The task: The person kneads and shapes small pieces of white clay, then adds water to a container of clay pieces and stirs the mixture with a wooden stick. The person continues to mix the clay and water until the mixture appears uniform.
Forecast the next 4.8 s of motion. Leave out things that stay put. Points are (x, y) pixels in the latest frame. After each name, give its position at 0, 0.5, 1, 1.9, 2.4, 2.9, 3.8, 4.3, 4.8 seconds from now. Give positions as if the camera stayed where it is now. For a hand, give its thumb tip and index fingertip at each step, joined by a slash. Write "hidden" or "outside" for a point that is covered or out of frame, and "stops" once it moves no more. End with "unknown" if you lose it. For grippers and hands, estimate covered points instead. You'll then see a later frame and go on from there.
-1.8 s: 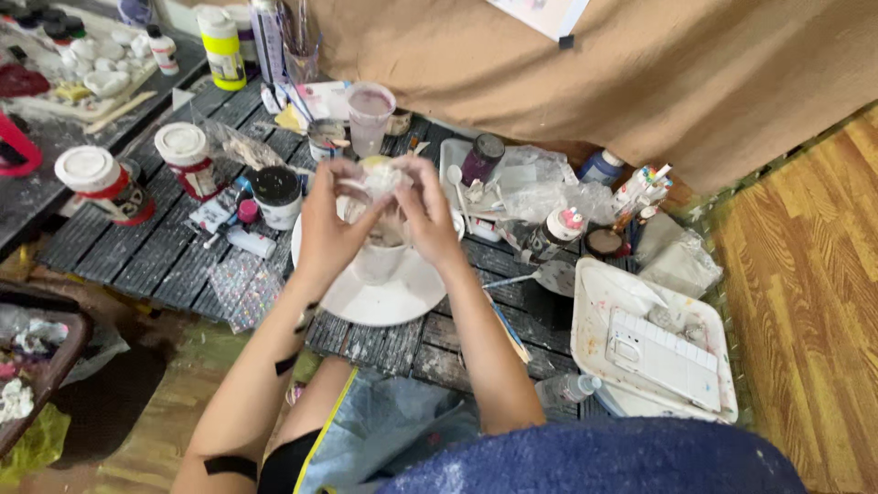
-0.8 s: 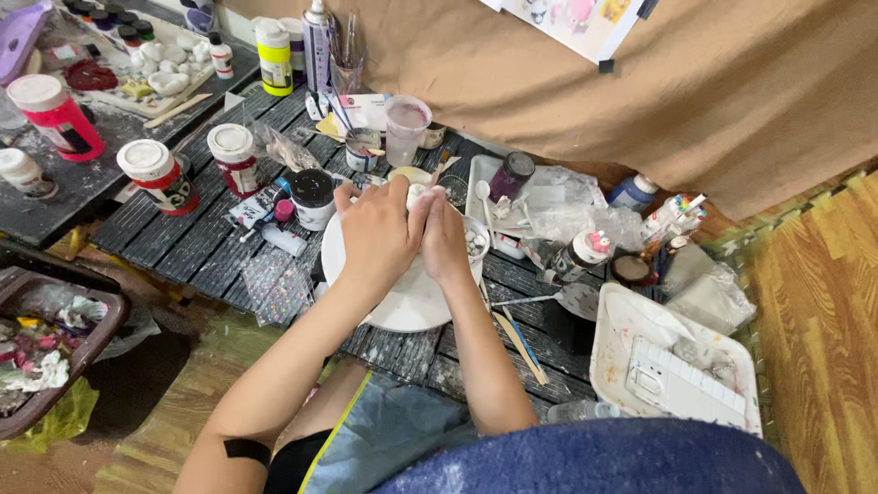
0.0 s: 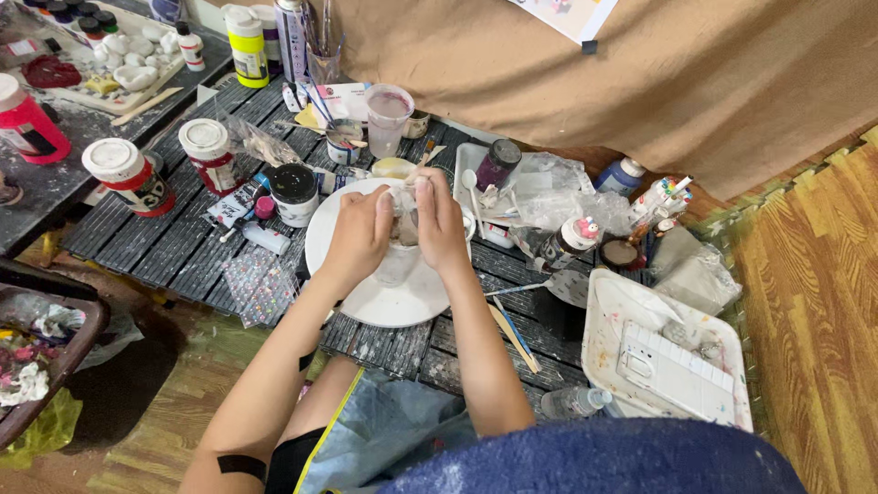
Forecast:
lump of white clay: (402, 196) (415, 200) (416, 223) (396, 232) (389, 221) (390, 223) (390, 216) (396, 219) (388, 214)
left hand: (391, 200)/(396, 206) (394, 214)/(393, 204) (406, 250)/(403, 232) (400, 250)/(401, 233) (388, 230)/(377, 195) (395, 242)/(396, 219) (398, 232)/(395, 217) (404, 239)/(393, 225) (393, 214)/(392, 215)
right hand: (424, 184)/(414, 183) (407, 198)/(413, 194) (420, 213)/(422, 201) (402, 210)/(395, 203) (395, 223)/(400, 211) (395, 222)/(406, 224) (397, 208)/(397, 202) (399, 208)/(399, 205) (403, 215)/(401, 204)

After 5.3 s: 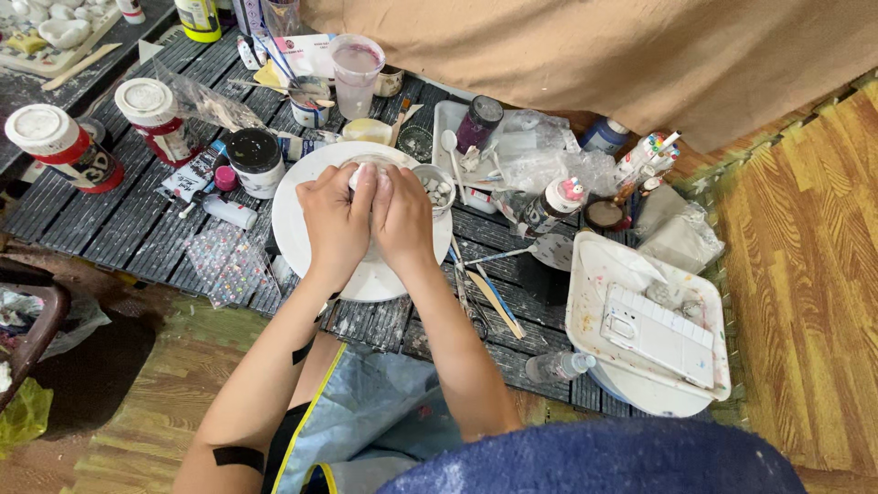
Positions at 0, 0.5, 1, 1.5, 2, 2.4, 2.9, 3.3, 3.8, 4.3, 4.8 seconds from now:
lump of white clay: (364, 177) (371, 182) (375, 178) (375, 185) (381, 178) (371, 175) (364, 174) (368, 190) (369, 194) (365, 180) hidden
left hand: (373, 172)/(375, 174) (378, 179)/(377, 188) (372, 183)/(375, 171) (379, 210)/(364, 161) (370, 191)/(367, 168) (360, 182)/(359, 160) (353, 181)/(344, 160) (360, 197)/(356, 172) (363, 199)/(357, 179) (360, 194)/(362, 167) (371, 200)/(366, 181)
right hand: (380, 176)/(374, 176) (391, 177)/(380, 175) (397, 172)/(389, 162) (388, 174)/(378, 163) (387, 189)/(383, 165) (380, 182)/(376, 157) (370, 195)/(373, 158) (371, 198)/(372, 172) (371, 203)/(380, 185) (371, 194)/(372, 162) (444, 153)/(424, 163)

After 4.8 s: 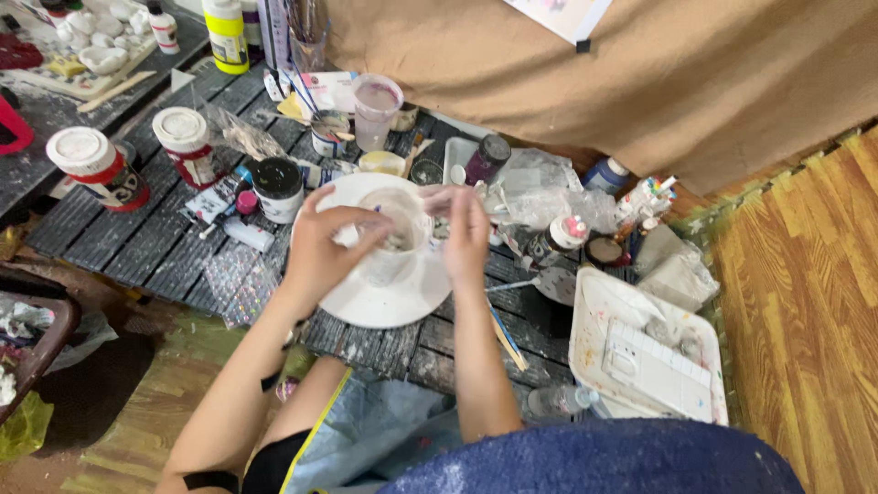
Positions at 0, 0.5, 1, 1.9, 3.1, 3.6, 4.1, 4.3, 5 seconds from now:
translucent tub of clay chunks: (387, 236) (377, 216) (377, 216) (329, 224) (229, 301) (224, 301) (227, 301) stops
clear pink-stained water cup: (375, 110) (375, 110) (380, 118) (400, 114) (330, 268) (323, 273) stops
thin blue paintbrush: hidden hidden hidden (417, 122) (360, 264) (356, 267) (354, 269) (354, 269) (361, 278)
left hand: (385, 234)/(382, 216) (396, 283)/(369, 224) (399, 293)/(379, 236) (371, 282)/(341, 237) (299, 333)/(258, 279) (303, 335)/(262, 279) (306, 338)/(264, 279) (306, 339)/(265, 281) (310, 340)/(270, 283)
right hand: (455, 192)/(436, 201) (385, 146)/(404, 99) (368, 136)/(391, 93) (389, 138)/(417, 88) (350, 301)/(330, 250) (347, 306)/(321, 256) (348, 310)/(317, 259) (346, 312)/(317, 263) (354, 315)/(320, 266)

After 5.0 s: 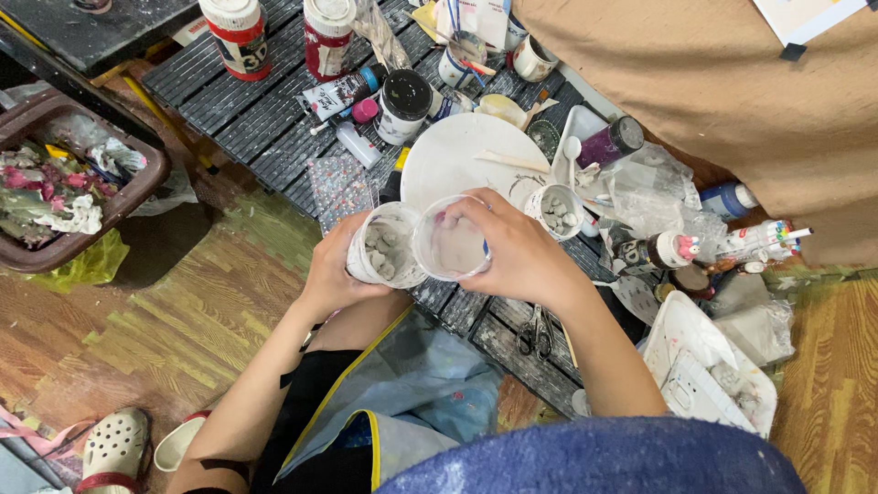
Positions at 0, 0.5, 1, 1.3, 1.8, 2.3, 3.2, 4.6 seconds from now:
translucent tub of clay chunks: (387, 248) (383, 247) (359, 247) (350, 257) (335, 211) (487, 207) (490, 220) (490, 216)
clear pink-stained water cup: (454, 240) (458, 238) (467, 241) (480, 246) (488, 257) (539, 287) (558, 279) (561, 286)
thin blue paintbrush: (486, 248) (483, 243) (483, 243) (490, 248) (495, 261) (544, 294) (563, 289) (565, 296)
left hand: (396, 284)/(377, 216) (393, 285)/(371, 214) (378, 282)/(350, 212) (364, 281)/(343, 229) (378, 247)/(343, 200) (497, 246)/(469, 180) (489, 274)/(483, 216) (486, 271)/(489, 214)
right hand: (464, 283)/(450, 223) (461, 282)/(458, 225) (459, 277)/(478, 222) (464, 277)/(497, 230) (468, 284)/(508, 245) (513, 312)/(555, 288) (530, 297)/(572, 272) (533, 295)/(578, 277)

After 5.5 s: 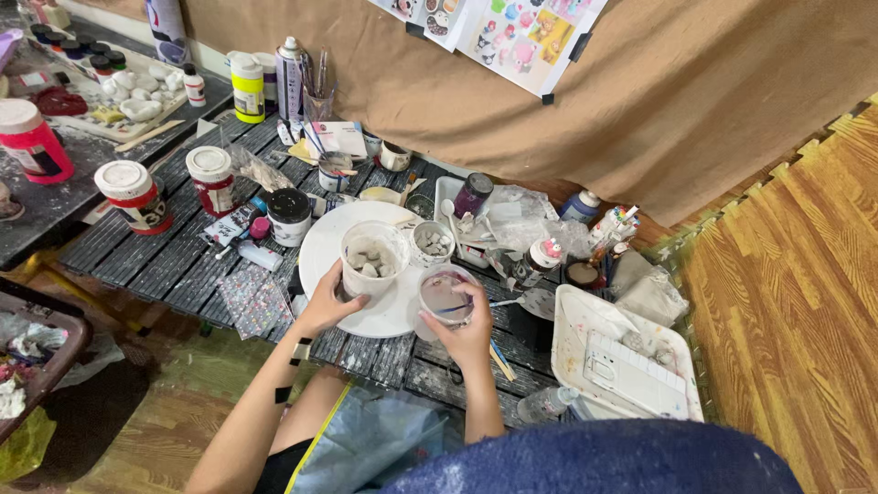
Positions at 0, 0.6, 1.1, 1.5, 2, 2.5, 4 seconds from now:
translucent tub of clay chunks: (372, 259) (370, 265) (371, 260) (371, 272) (390, 294) (393, 296) (387, 288)
clear pink-stained water cup: (446, 301) (439, 298) (438, 298) (438, 303) (450, 284) (451, 276) (435, 259)
thin blue paintbrush: (453, 307) (445, 307) (442, 307) (442, 312) (459, 286) (453, 277) (427, 258)
left hand: (371, 300)/(361, 254) (382, 300)/(363, 263) (378, 307)/(357, 253) (380, 301)/(369, 254) (387, 329)/(366, 272) (389, 333)/(372, 275) (404, 248)/(405, 239)
right hand: (422, 313)/(454, 289) (418, 314)/(453, 292) (421, 317)/(455, 297) (419, 320)/(454, 298) (446, 320)/(463, 279) (454, 324)/(450, 274) (442, 298)/(433, 248)

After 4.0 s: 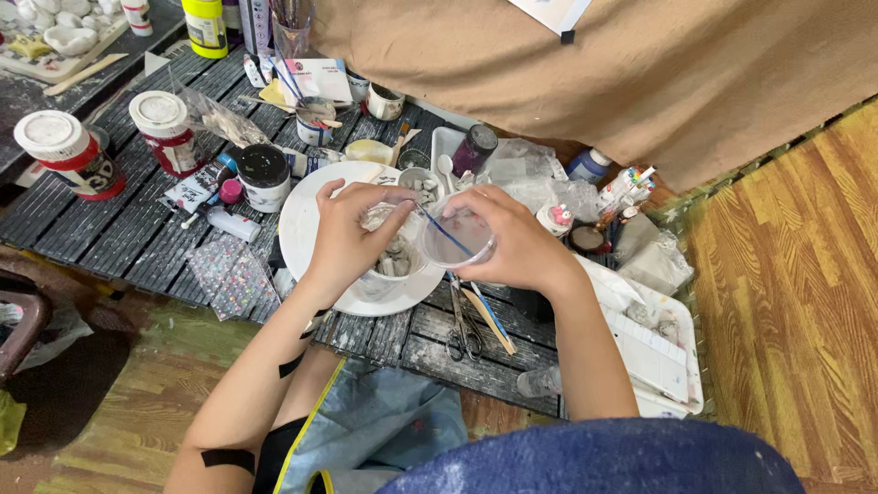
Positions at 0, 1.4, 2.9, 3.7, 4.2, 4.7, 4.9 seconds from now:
translucent tub of clay chunks: (387, 258) (387, 258) (387, 267) (379, 244) stops
clear pink-stained water cup: (454, 235) (477, 214) (373, 95) stops
thin blue paintbrush: (442, 229) (444, 199) (367, 69) stops
left hand: (410, 212)/(412, 200) (408, 212)/(417, 169) (381, 294)/(372, 237) (384, 280)/(366, 222) (382, 276)/(358, 221) (382, 281)/(363, 230) (387, 283)/(361, 225)
right hand: (456, 273)/(446, 213) (473, 246)/(473, 186) (361, 108)/(389, 87) (425, 232)/(452, 205) (348, 265)/(372, 240) (352, 283)/(371, 249) (356, 281)/(377, 248)

